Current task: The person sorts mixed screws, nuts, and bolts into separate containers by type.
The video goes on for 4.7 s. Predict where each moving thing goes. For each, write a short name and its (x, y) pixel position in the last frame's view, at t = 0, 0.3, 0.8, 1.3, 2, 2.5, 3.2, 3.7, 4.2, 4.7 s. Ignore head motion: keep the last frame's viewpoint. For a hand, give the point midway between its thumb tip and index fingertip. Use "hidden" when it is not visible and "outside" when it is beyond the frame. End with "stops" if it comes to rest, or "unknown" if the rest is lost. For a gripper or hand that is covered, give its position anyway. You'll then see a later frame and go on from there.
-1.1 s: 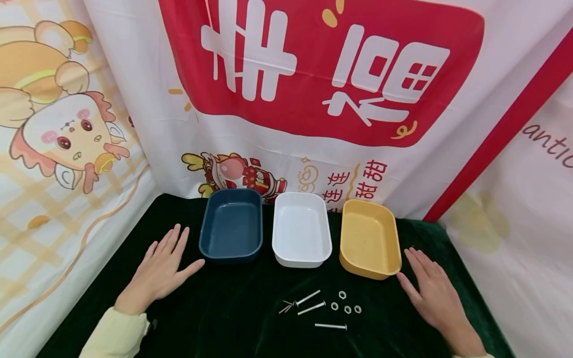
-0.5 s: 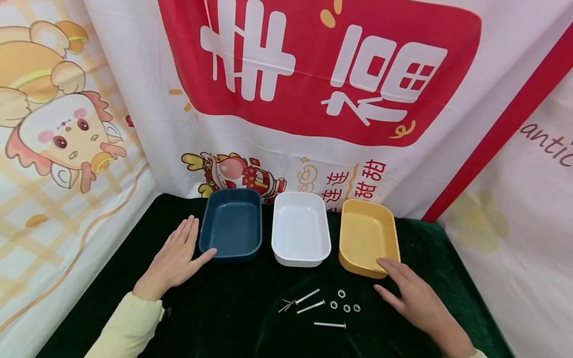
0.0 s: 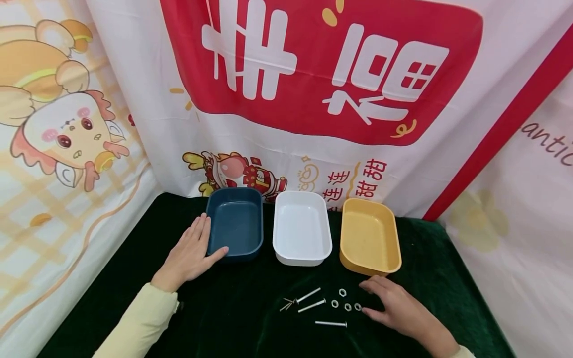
silver hex nut: (357, 306) (357, 306) (357, 306) (357, 306) (358, 306) (359, 306) (357, 301) (350, 290) (335, 275) (311, 264)
right hand: (356, 297) (353, 303) (352, 306) (352, 308) (352, 309) (354, 308) (351, 302) (343, 291) (329, 276) (305, 266)

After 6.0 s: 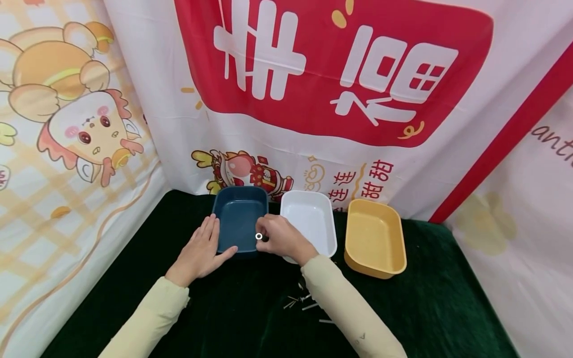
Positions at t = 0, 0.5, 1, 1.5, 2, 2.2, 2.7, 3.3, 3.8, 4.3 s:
silver hex nut: (259, 236) (250, 228) stops
right hand: (254, 239) (245, 231) (242, 223) (257, 219) (285, 227) (300, 233) (323, 258) (343, 284) (342, 291) (341, 292)

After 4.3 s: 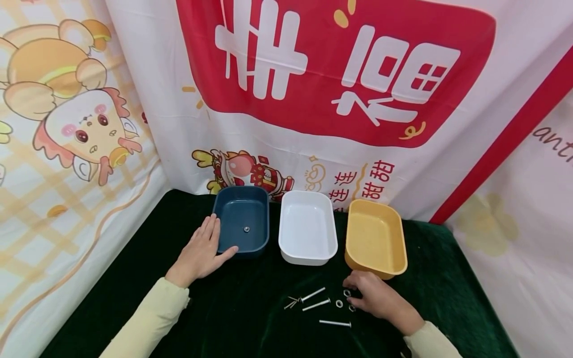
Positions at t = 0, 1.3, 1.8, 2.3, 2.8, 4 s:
silver hex nut: (346, 292) (343, 289) (335, 286) (320, 278) (301, 267) (257, 242)
right hand: (341, 293) (337, 291) (328, 287) (313, 279) (294, 269) (251, 245)

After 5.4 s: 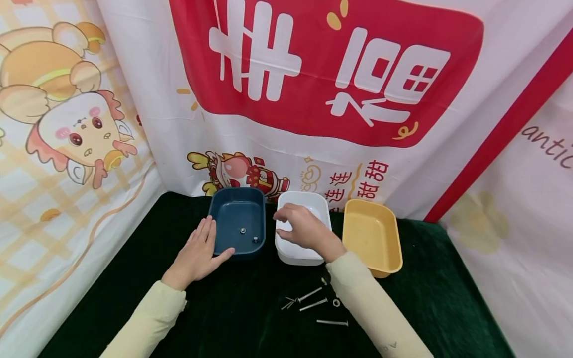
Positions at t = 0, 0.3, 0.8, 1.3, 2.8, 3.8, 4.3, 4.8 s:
silver hex nut: (349, 307) (349, 307) (349, 307) (349, 307) (349, 307) (350, 304) (341, 297) (323, 287)
right hand: (271, 226) (291, 232) (319, 255) (340, 277) (344, 307) (344, 306) (336, 299) (318, 287)

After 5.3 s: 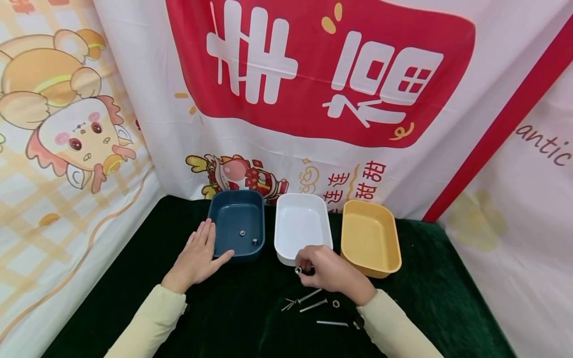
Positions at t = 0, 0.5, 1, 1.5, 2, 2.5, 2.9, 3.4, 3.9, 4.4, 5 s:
silver hex nut: (298, 270) (277, 253) (260, 243) (253, 231) (249, 242) stops
right hand: (293, 272) (271, 255) (256, 245) (248, 232) (249, 222) (269, 223) (291, 231) (323, 263) (332, 290) (332, 304) (331, 305)

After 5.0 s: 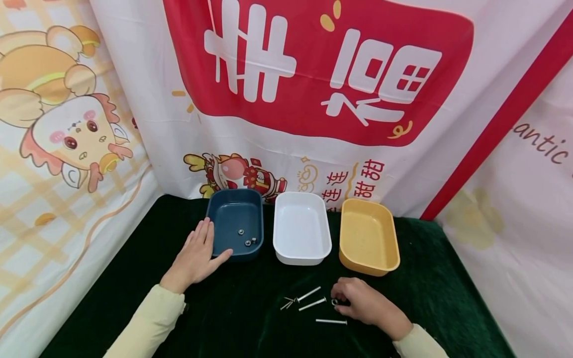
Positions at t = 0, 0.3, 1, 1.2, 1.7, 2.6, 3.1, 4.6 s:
silver hex nut: (334, 301) (335, 302) (334, 299) (332, 297) (322, 287) (291, 266) (273, 256) (244, 231)
right hand: (330, 305) (330, 304) (328, 300) (325, 297) (316, 288) (284, 268) (268, 257) (234, 234)

